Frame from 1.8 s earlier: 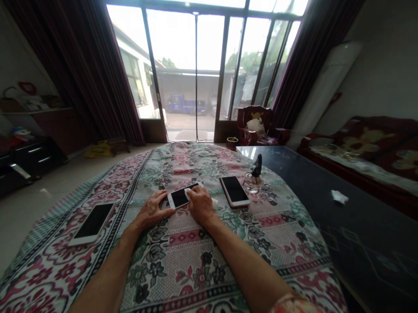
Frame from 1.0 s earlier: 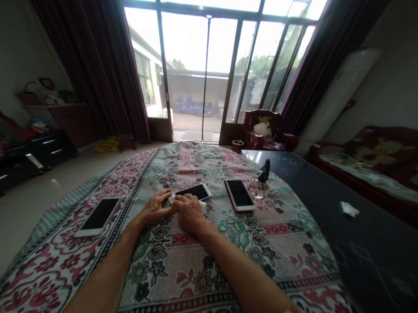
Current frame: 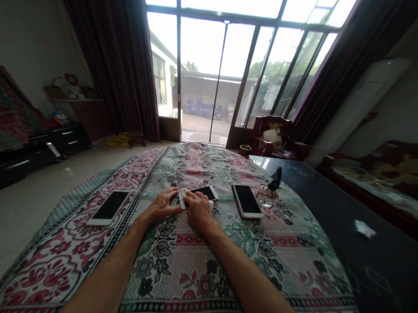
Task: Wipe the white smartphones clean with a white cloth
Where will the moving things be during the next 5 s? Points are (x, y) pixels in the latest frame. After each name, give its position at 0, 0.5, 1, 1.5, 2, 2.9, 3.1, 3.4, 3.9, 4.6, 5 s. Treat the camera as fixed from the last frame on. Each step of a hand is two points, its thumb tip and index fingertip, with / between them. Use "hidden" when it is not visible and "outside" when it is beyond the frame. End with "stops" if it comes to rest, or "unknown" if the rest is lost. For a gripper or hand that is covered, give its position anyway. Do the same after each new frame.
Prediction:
small white cloth: (183, 196) (208, 185) (199, 189) (200, 187) (195, 194) (200, 188) (190, 191) (183, 199) (193, 191) (202, 189) (197, 191)
right hand: (187, 205)/(182, 201) (210, 193)/(205, 187) (199, 201)/(194, 194) (202, 197)/(197, 192) (196, 205)/(192, 199) (203, 198)/(198, 192) (192, 202)/(186, 199) (190, 202)/(185, 205) (196, 200)/(190, 198) (206, 195)/(200, 195) (201, 200)/(195, 196)

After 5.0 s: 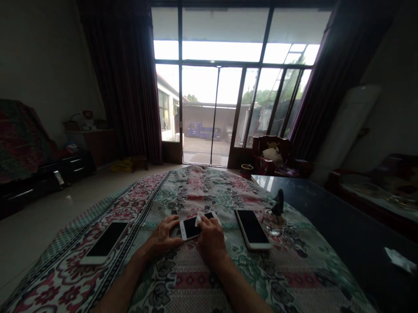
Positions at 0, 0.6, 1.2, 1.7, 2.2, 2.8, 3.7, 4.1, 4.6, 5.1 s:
small white cloth: (199, 219) (207, 215) (183, 226) (211, 212) (186, 222) (200, 216) (207, 215) (184, 227) (198, 216) (183, 232)
right hand: (203, 230)/(196, 225) (210, 224)/(204, 218) (187, 239)/(180, 233) (213, 221)/(208, 214) (192, 232)/(186, 225) (204, 225)/(198, 220) (213, 227)/(205, 218) (192, 238)/(184, 238) (202, 220)/(197, 220) (191, 238)/(187, 245)

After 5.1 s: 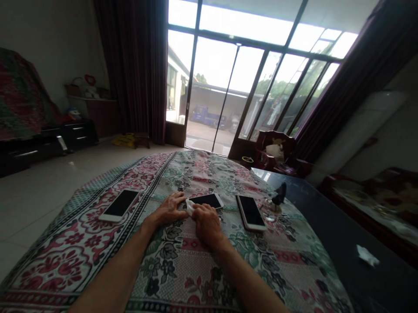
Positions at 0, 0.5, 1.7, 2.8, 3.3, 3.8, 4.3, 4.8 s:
small white cloth: (190, 207) (199, 195) (190, 204) (213, 197) (205, 198) (190, 201) (185, 205) (184, 210)
left hand: (186, 215)/(188, 200) (187, 214)/(189, 200) (182, 212)/(189, 202) (185, 212)/(185, 196) (185, 212)/(186, 195) (185, 214)/(185, 195) stops
right hand: (197, 213)/(192, 218) (204, 200)/(199, 202) (196, 208)/(187, 208) (216, 202)/(210, 200) (207, 203)/(201, 202) (194, 208)/(190, 208) (189, 211)/(187, 213) (191, 211)/(188, 216)

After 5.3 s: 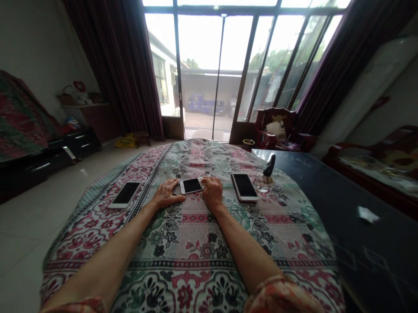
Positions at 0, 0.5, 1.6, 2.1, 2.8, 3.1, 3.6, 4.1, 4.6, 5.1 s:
small white cloth: (201, 182) (197, 184) (205, 181) (182, 184) (206, 176) (199, 179) (188, 180) (189, 180) (190, 180) (184, 187)
right hand: (207, 184)/(200, 183) (200, 189)/(196, 188) (206, 181)/(202, 181) (185, 187)/(180, 188) (209, 180)/(205, 179) (202, 181)/(198, 181) (193, 184)/(187, 185) (195, 183)/(190, 184) (196, 183)/(190, 184) (191, 189)/(186, 193)

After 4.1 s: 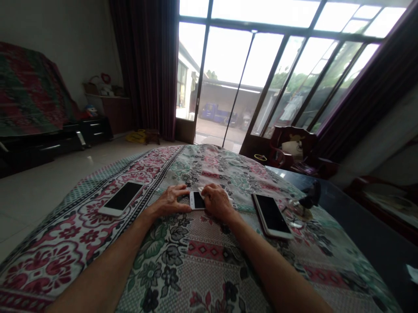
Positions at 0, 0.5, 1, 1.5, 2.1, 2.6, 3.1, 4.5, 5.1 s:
small white cloth: (201, 191) (203, 191) (195, 200) (208, 194) (205, 192) (229, 190) (196, 197) (226, 193) (198, 198)
left hand: (189, 209)/(190, 192) (192, 207)/(193, 192) (188, 210)/(191, 191) (186, 199)/(190, 191) (198, 214)/(196, 195) (192, 213)/(194, 194) (191, 213)/(192, 194) stops
right hand: (209, 196)/(202, 196) (209, 196)/(202, 196) (203, 203)/(197, 207) (215, 193)/(206, 196) (212, 195)/(205, 195) (233, 190)/(229, 192) (200, 201)/(196, 204) (231, 197)/(228, 198) (202, 203)/(201, 206)

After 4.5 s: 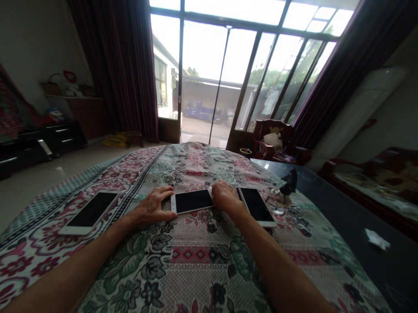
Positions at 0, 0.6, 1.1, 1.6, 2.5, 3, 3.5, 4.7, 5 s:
small white cloth: (211, 190) (182, 199) (215, 185) (208, 186) (204, 179) (204, 193) (189, 205) (199, 192) (200, 193)
left hand: (173, 213)/(176, 194) (173, 213)/(176, 194) (168, 213)/(174, 192) (177, 210)/(178, 193) (177, 209)/(176, 190) (168, 212)/(171, 192) (167, 214)/(171, 192) stops
right hand: (216, 194)/(214, 195) (186, 205)/(185, 207) (219, 188)/(216, 190) (214, 192)/(208, 190) (212, 181)/(206, 178) (208, 193)/(205, 197) (198, 207)/(197, 213) (206, 192)/(197, 196) (206, 196)/(202, 201)

